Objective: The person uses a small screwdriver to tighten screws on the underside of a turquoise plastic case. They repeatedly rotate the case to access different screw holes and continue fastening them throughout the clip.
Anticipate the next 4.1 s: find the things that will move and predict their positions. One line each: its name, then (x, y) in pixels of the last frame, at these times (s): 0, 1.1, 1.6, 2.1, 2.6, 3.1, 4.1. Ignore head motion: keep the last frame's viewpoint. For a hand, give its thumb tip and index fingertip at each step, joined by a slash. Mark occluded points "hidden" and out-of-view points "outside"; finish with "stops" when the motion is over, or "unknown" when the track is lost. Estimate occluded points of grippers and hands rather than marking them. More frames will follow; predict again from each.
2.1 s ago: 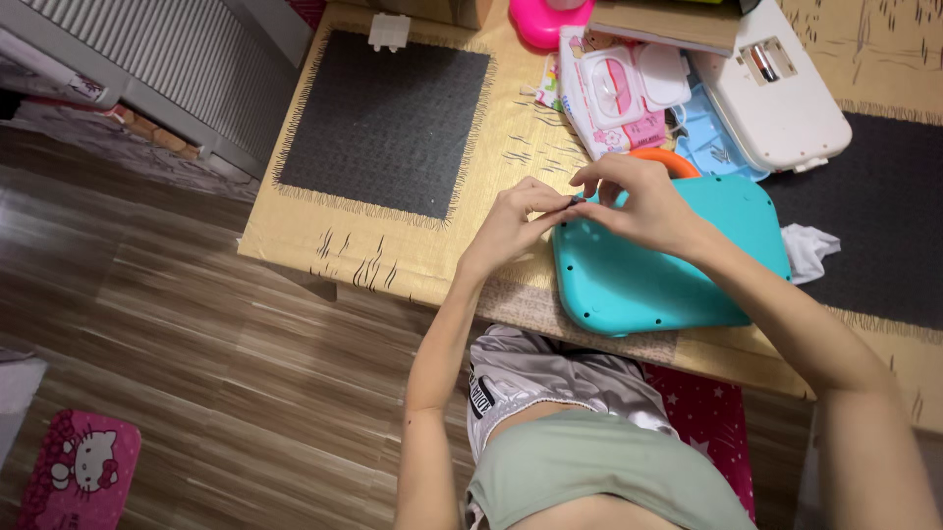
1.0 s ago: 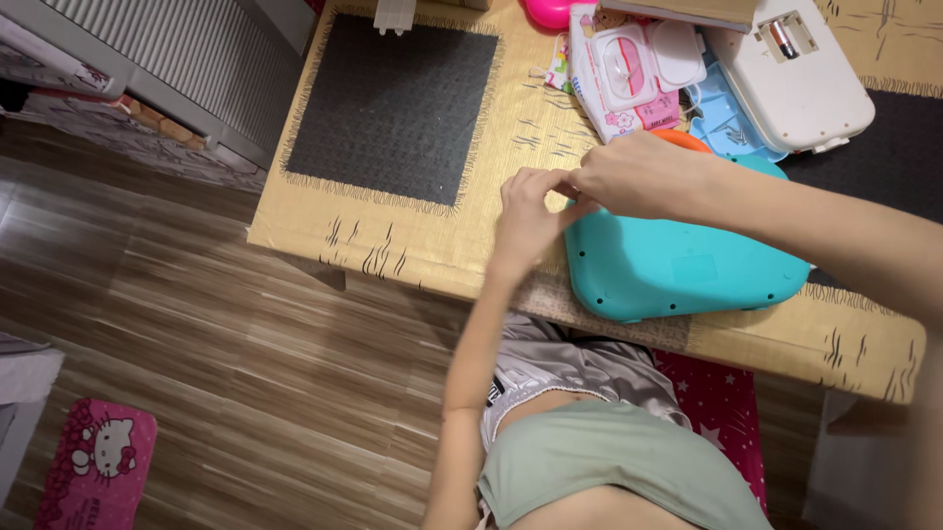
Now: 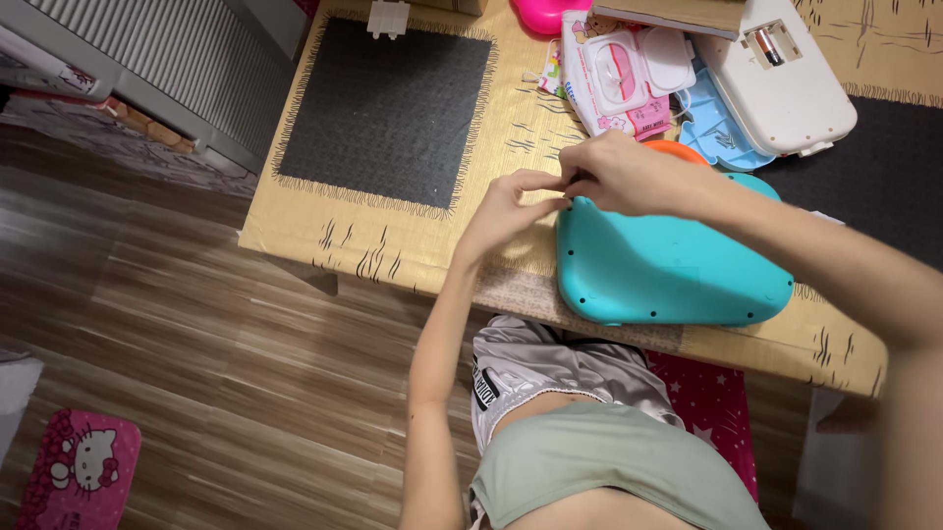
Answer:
turquoise plastic case with orange handle: (675, 244) (675, 244) (675, 244) (675, 248) (688, 266) (674, 271) (586, 235)
small black screwdriver: (572, 188) hidden (570, 187) (572, 197) (583, 217) (730, 254) (703, 298)
left hand: (560, 204)/(567, 180) (565, 210)/(560, 203) (547, 212)/(541, 192) (586, 256)/(556, 220) (604, 278)/(562, 242) (660, 191)/(657, 183) (549, 325)/(511, 276)
right hand: (571, 192)/(573, 181) (561, 195)/(567, 181) (580, 191)/(566, 179) (576, 202)/(568, 176) (589, 224)/(577, 201) (745, 245)/(761, 224) (712, 296)/(741, 298)

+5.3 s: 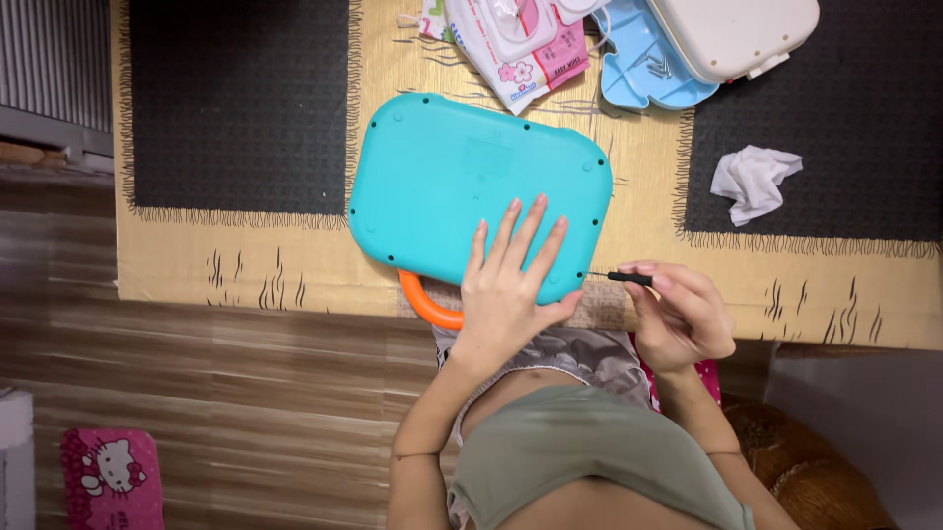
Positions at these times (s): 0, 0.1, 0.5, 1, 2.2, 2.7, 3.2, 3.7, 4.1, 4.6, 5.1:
turquoise plastic case with orange handle: (480, 202) (479, 200) (479, 196) (481, 196) (480, 205) (480, 203) (480, 204) (484, 207) (486, 209) (480, 208) (463, 189)
small black screwdriver: (623, 277) (620, 277) (601, 275) (596, 282) (600, 282) (599, 280) (596, 283) (604, 282) (590, 288) (586, 289) (545, 300)
left hand: (575, 294)/(562, 220) (575, 294)/(562, 220) (574, 296)/(564, 218) (572, 299)/(568, 224) (578, 302)/(569, 226) (574, 303)/(569, 227) (575, 304)/(570, 228) (577, 307)/(573, 231) (578, 306)/(574, 231) (569, 309)/(572, 233) (531, 306)/(544, 244)
right hand: (631, 280)/(659, 274) (628, 277)/(652, 271) (594, 276)/(616, 266) (611, 282)/(614, 270) (593, 289)/(617, 276) (603, 286)/(614, 269) (611, 285)/(613, 273) (608, 280)/(620, 270) (599, 287)/(595, 278) (595, 287)/(599, 275) (548, 298)/(558, 290)

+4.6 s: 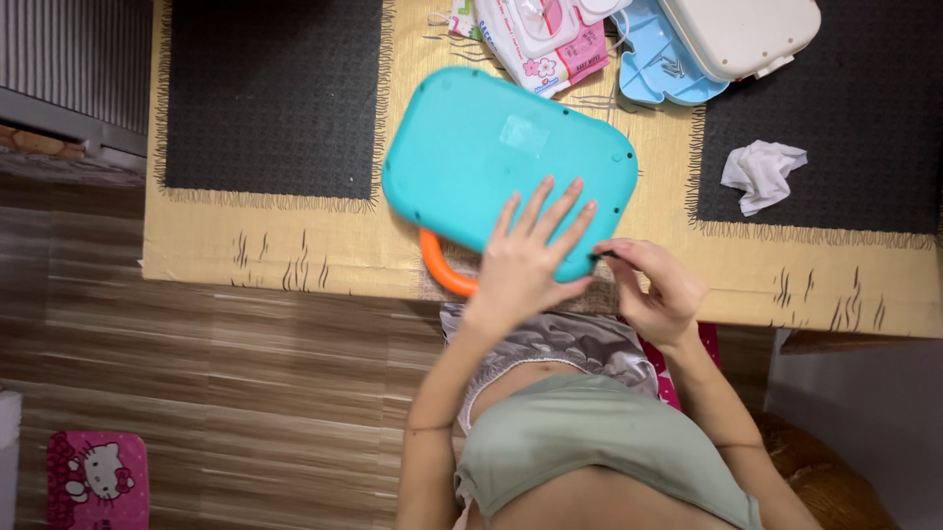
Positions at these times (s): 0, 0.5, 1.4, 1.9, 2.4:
turquoise plastic case with orange handle: (508, 174) (496, 155) stops
small black screwdriver: (606, 255) (569, 261) stops
left hand: (588, 279)/(594, 200) (552, 276)/(567, 211) (553, 275)/(569, 209) (553, 277)/(571, 212) (566, 274)/(573, 251)
right hand: (613, 255)/(620, 239) (570, 263)/(582, 248) (579, 261)/(567, 250) (571, 262)/(578, 246) (585, 264)/(572, 251)

